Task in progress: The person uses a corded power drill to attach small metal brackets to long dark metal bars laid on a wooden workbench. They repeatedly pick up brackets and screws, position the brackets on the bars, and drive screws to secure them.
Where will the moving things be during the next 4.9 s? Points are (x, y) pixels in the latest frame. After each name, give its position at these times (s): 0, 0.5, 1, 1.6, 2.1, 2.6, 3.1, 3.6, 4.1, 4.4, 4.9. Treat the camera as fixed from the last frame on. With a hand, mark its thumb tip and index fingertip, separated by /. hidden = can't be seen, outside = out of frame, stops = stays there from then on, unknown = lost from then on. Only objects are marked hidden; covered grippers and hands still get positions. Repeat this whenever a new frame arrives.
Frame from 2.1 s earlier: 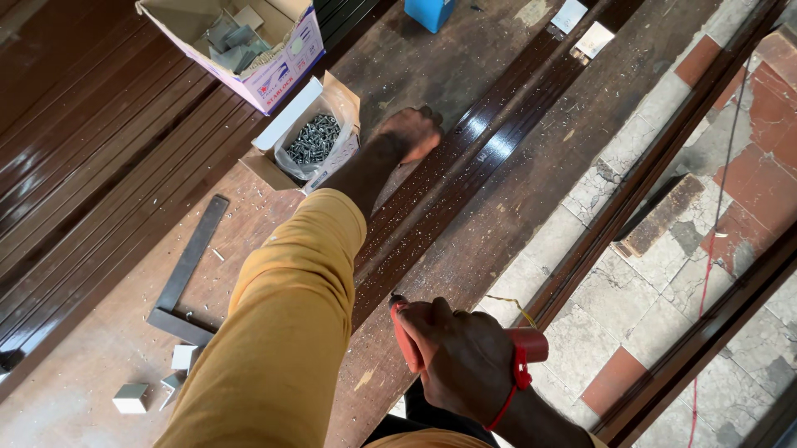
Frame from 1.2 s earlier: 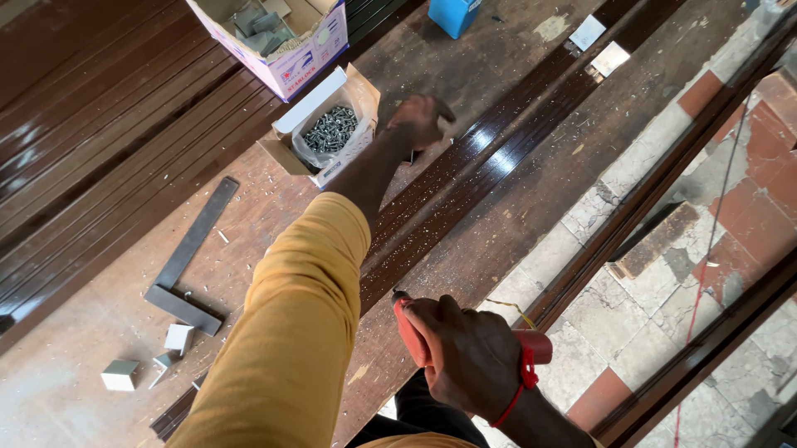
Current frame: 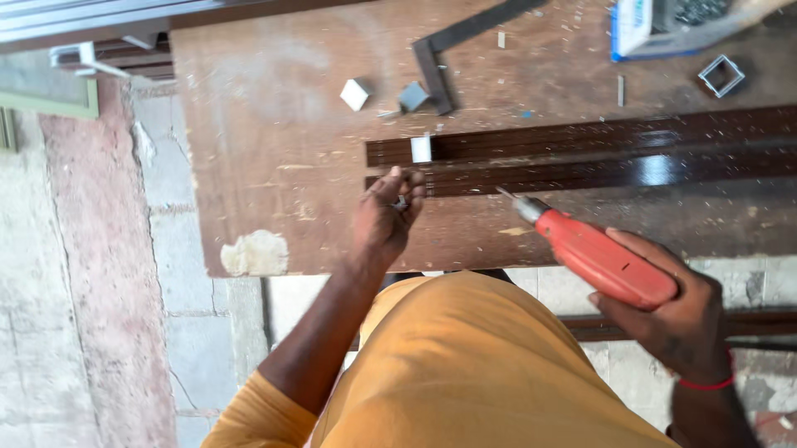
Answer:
red corded power drill: (598, 258) (493, 266) (473, 290) (496, 260) (519, 257) (521, 268) (536, 257) (534, 250) (534, 246) (533, 239) (463, 182)
handful of small screws: (401, 202) (380, 202) (374, 212) (359, 163) (348, 128) stops
small metal screw: hidden (402, 165) (406, 179) (427, 146) (459, 142) (459, 151) (467, 142) (464, 141) (462, 139) (460, 139) (428, 153)
left hand: (396, 171)/(407, 174) (367, 166)/(381, 177) (371, 178)/(378, 190) (344, 97)/(354, 101) (441, 173)/(433, 127) (423, 177)/(420, 139) (415, 175)/(414, 145) (419, 175)/(416, 147) (422, 177)/(417, 148) (425, 178)/(420, 148) (437, 175)/(437, 143)
right hand: (595, 296)/(619, 232) (486, 314)/(510, 244) (468, 332)/(492, 272) (480, 298)/(519, 239) (500, 296)/(546, 240) (501, 302)/(550, 254) (515, 291)/(563, 243) (513, 283)/(559, 236) (515, 280)/(560, 231) (515, 273)/(557, 219) (471, 227)/(469, 153)

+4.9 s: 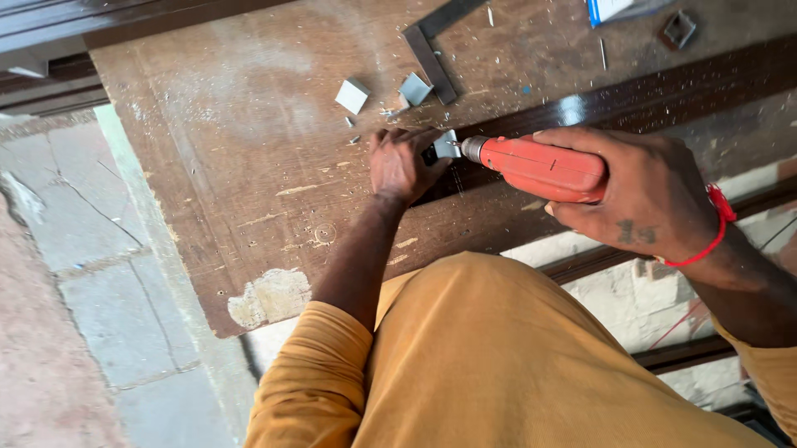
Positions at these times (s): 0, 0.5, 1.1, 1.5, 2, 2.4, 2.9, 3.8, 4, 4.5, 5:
red corded power drill: (542, 168) (521, 149) (495, 141) (494, 131) (482, 142) (597, 204) (573, 244) (580, 246) (567, 250) (539, 215) (528, 213)
left hand: (448, 163)/(440, 131) (458, 162)/(447, 129) (455, 162)/(446, 130) (457, 162)/(447, 131) (451, 161)/(440, 129) (440, 167)/(430, 127) (369, 153)/(355, 140) (328, 150)/(325, 144) (365, 170)/(375, 167) (353, 174)/(355, 184) (359, 175)/(359, 188)
right hand: (557, 211)/(547, 137) (542, 187)/(521, 119) (530, 167)/(483, 123) (532, 157)/(483, 114) (516, 161)/(478, 119) (602, 250)/(613, 178) (571, 276)/(592, 223) (576, 284)/(595, 224) (564, 291)/(581, 229) (527, 248)/(554, 198) (517, 246)/(544, 194)

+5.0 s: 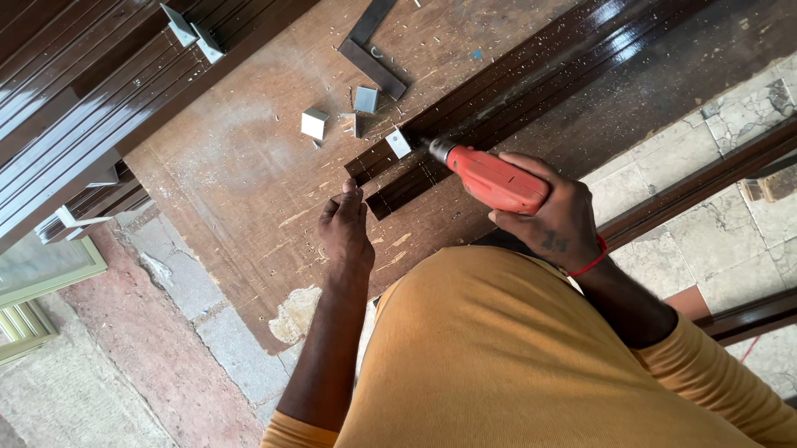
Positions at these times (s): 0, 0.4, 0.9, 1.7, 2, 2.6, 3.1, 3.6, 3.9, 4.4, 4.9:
red corded power drill: (496, 179) (510, 199) (507, 201) (478, 174) (465, 164) (439, 144) (428, 140) (424, 142) (422, 145) (527, 153) (539, 200)
left hand: (347, 187)/(351, 198) (353, 170)/(370, 175) (366, 160)/(381, 170) (435, 148)/(406, 113) (438, 146)/(413, 115) (442, 145)/(417, 116) (438, 148)/(417, 119) (438, 148)/(419, 119) (433, 144)/(413, 115) (325, 120)/(308, 124) (317, 137)/(313, 136)
right hand: (493, 215)/(507, 155) (515, 238)/(518, 172) (517, 243)/(515, 173) (496, 211)/(479, 140) (484, 203)/(457, 136) (470, 179)/(426, 120) (468, 148)/(405, 122) (463, 158)/(405, 126) (463, 157)/(402, 124) (540, 199)/(528, 120) (548, 240)/(547, 172)

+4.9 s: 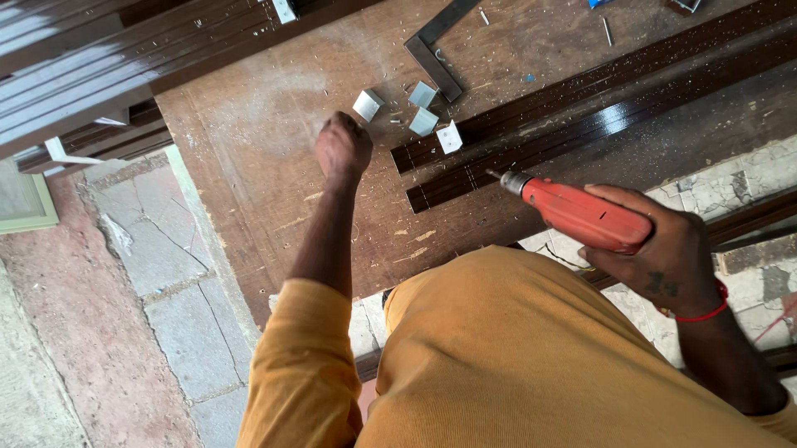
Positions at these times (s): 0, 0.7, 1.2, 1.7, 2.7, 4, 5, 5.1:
red corded power drill: (583, 214) (548, 202) (604, 197) (627, 203) (611, 196) (611, 192) (559, 174) (546, 172)
small metal angle bracket: (422, 95) (422, 95) (428, 94) (386, 129) (412, 151) (419, 147) (430, 152) (430, 153)
small metal screw: hidden (417, 145) (475, 109) (508, 107) (477, 110) (476, 113) (421, 138) (416, 142)
left hand: (355, 124)/(350, 124) (400, 141)/(415, 143) (435, 96)/(424, 89) (399, 117)/(397, 116) (426, 165)/(415, 136) (426, 167)/(408, 129) (439, 169)/(426, 138) (440, 171)/(426, 140)
right hand: (584, 252)/(596, 189) (553, 244)/(561, 176) (597, 241)/(627, 177) (616, 240)/(650, 187) (604, 236)/(633, 174) (605, 234)/(632, 174) (565, 219)/(570, 144) (555, 216)/(555, 141)

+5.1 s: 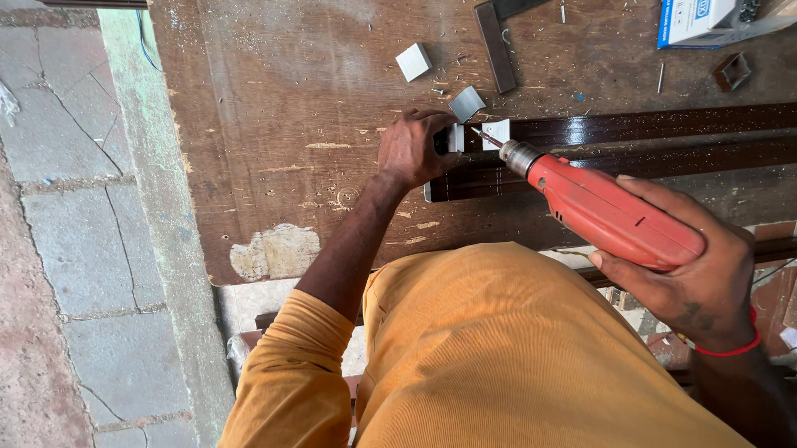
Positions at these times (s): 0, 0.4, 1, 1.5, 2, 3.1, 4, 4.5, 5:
red corded power drill: (608, 212) (579, 192) (562, 186) (555, 183) (553, 181) (522, 163) (626, 235) (615, 271) (605, 272)
small metal screw: (477, 131) (465, 132) (461, 137) (459, 139) (459, 138) hidden hidden hidden hidden
left hand: (456, 160)/(452, 122) (456, 164)/(452, 127) (447, 170)/(453, 134) (447, 169)/(454, 136) (447, 170)/(454, 136) (450, 173)/(457, 137) (410, 119)/(416, 93) (425, 94)/(429, 80) (432, 90)/(442, 81)
right hand: (602, 258)/(630, 185) (578, 233)/(594, 158) (568, 227)/(575, 152) (560, 224)/(564, 151) (561, 223)/(562, 148) (567, 200)/(511, 133) (616, 272)/(645, 206) (598, 310)/(637, 252) (592, 311)/(628, 251)

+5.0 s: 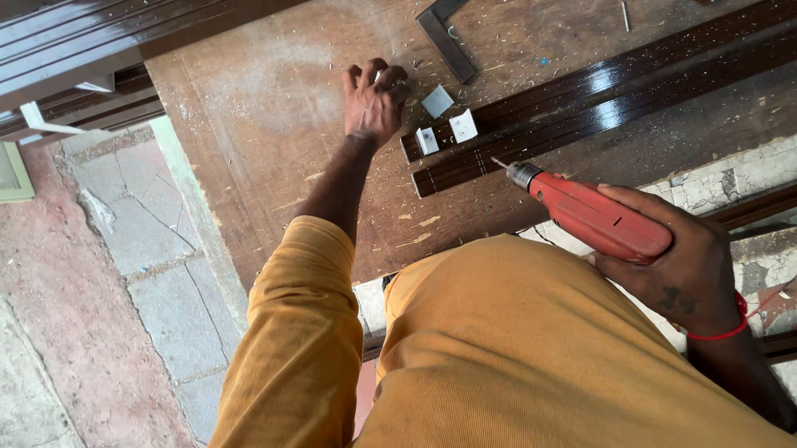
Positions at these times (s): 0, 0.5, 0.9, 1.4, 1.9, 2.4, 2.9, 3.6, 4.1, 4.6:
red corded power drill: (594, 217) (566, 214) (559, 215) (560, 209) (516, 181) (503, 175) (470, 169) (470, 166) (462, 164) (586, 203)
left hand: (405, 99)/(412, 88) (394, 151)/(403, 149) (393, 156)/(405, 156) (411, 156)/(419, 157) (439, 162)/(424, 129) (438, 167)/(426, 134) (439, 174)/(431, 138) (439, 177)/(434, 141) (434, 172)/(427, 137) (417, 149)/(418, 105)
right hand: (594, 260)/(610, 190) (568, 261)/(581, 186) (563, 263)/(571, 186) (558, 254)/(570, 179) (530, 215)/(522, 151) (521, 207)/(502, 145) (507, 200)/(460, 135) (510, 187)/(452, 138) (497, 194)/(447, 132) (584, 237)/(592, 178)

